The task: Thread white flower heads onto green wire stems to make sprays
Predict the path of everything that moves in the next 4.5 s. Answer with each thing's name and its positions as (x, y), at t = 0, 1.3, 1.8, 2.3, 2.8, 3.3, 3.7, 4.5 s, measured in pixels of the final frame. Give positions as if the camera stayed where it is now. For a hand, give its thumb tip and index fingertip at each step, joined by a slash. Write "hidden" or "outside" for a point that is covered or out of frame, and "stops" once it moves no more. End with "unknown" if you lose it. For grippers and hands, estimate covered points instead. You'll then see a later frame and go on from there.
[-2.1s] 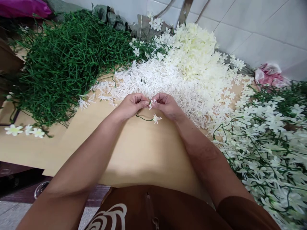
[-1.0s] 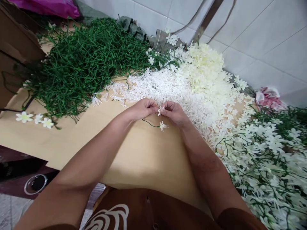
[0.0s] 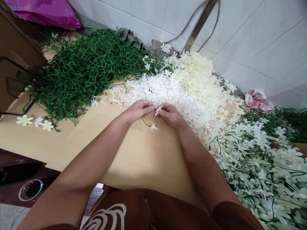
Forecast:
green wire stem with white flower: (145, 123) (149, 123) (153, 117) hidden hidden hidden hidden hidden
forked green wire stem: hidden hidden hidden hidden hidden (159, 94) (153, 100) (164, 132)
left hand: (160, 110)/(154, 110) (159, 110)/(153, 111) (160, 103)/(157, 108) (157, 107)/(158, 113) (158, 107)/(157, 114) (156, 97)/(158, 99) (157, 100)/(155, 100) (168, 131)/(163, 129)
right hand: (158, 111)/(160, 111) (154, 114)/(159, 111) (169, 110)/(174, 110) unknown

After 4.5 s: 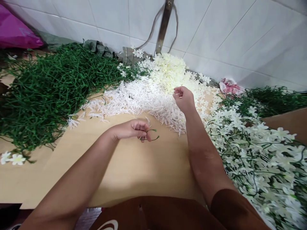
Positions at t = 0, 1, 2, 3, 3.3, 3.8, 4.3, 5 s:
forked green wire stem: (151, 136) (142, 135) stops
white flower head: hidden (138, 108) (135, 108) (137, 114) (137, 115) (137, 114) (138, 112) (138, 111)
left hand: (151, 135)/(148, 134) (145, 111)/(140, 111) (138, 107)/(135, 111) (141, 112)/(139, 110) (142, 111)/(138, 109) (140, 110)/(139, 108) (141, 109)/(138, 106) (144, 112)/(139, 113)
right hand: (173, 95)/(172, 90) (140, 110)/(146, 112) (142, 113)/(144, 114) (146, 107)/(147, 109) (138, 114)/(141, 113) (139, 113)/(141, 113) (139, 111)/(139, 111) (140, 110)/(145, 112)

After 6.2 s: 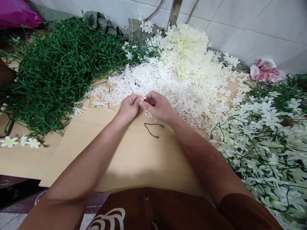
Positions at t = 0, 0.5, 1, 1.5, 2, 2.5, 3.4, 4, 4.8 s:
white flower head with yellowish center: hidden hidden hidden (142, 98) (126, 90) (130, 89) stops
left hand: (140, 99)/(138, 105) (139, 97)/(137, 103) (140, 99)/(138, 104) (145, 100)/(142, 97) (125, 86)/(123, 88) (149, 100)/(145, 101) (145, 102)/(144, 98) (147, 104)/(145, 98) (147, 101)/(145, 95)
right hand: (135, 103)/(145, 104) (137, 107)/(141, 106) (141, 106)/(144, 107) (145, 103)/(147, 104) (148, 100)/(150, 100) (151, 106)/(155, 107) (154, 97)/(154, 96) (150, 98)/(149, 102) (146, 99)/(150, 96)

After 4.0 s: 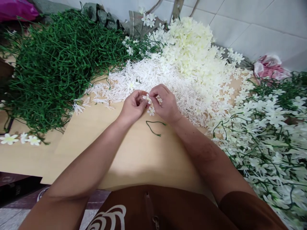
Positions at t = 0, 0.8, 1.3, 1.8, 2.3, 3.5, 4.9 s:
right hand: (152, 95)/(151, 99) (148, 96)/(152, 93) (152, 93)/(155, 90) (151, 94)/(153, 93) (153, 94)/(150, 96) (150, 99)/(150, 98) (147, 97)/(155, 95)

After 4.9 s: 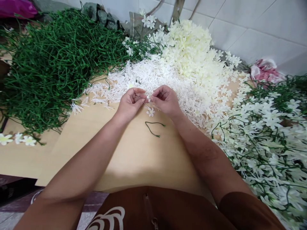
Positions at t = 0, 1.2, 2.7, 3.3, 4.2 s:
forked green wire stem: (149, 125) (155, 129) (141, 108) (140, 111) (138, 113)
white flower head: (148, 97) (162, 88) (150, 99) (145, 103) (147, 107)
left hand: (147, 101)/(145, 93) (159, 124)/(159, 122) (148, 103)/(143, 104) (145, 105)/(142, 106) (147, 108)/(142, 108)
right hand: (146, 97)/(154, 96) (161, 87)/(165, 89) (150, 100)/(153, 100) (142, 107)/(150, 104) (143, 112)/(150, 107)

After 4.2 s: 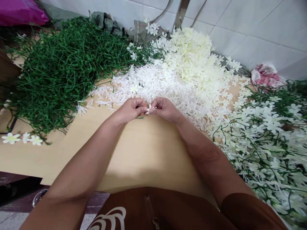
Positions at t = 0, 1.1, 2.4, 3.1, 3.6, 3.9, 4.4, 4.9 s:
forked green wire stem: (141, 115) (144, 113) (146, 114) (146, 115) (155, 125) (172, 132) stops
white flower head: (150, 109) (153, 107) (150, 107) (147, 109) (157, 112) (164, 119) stops
white flower head with yellowish center: (134, 89) (134, 89) (134, 89) (134, 89) (134, 89) (138, 92) (145, 97) (151, 102)
left hand: (149, 110)/(145, 110) (155, 108)/(147, 113) (153, 105)/(145, 112) (152, 107)/(145, 113) (158, 120)/(150, 122) (139, 99)/(139, 102) (130, 85)/(130, 85) (149, 104)/(148, 101)
right hand: (146, 114)/(153, 109) (151, 111)/(155, 107) (149, 111)/(154, 108) (142, 111)/(151, 109) (153, 101)/(155, 101) (144, 96)/(146, 96) (156, 92)/(158, 95) (166, 98)/(166, 97)

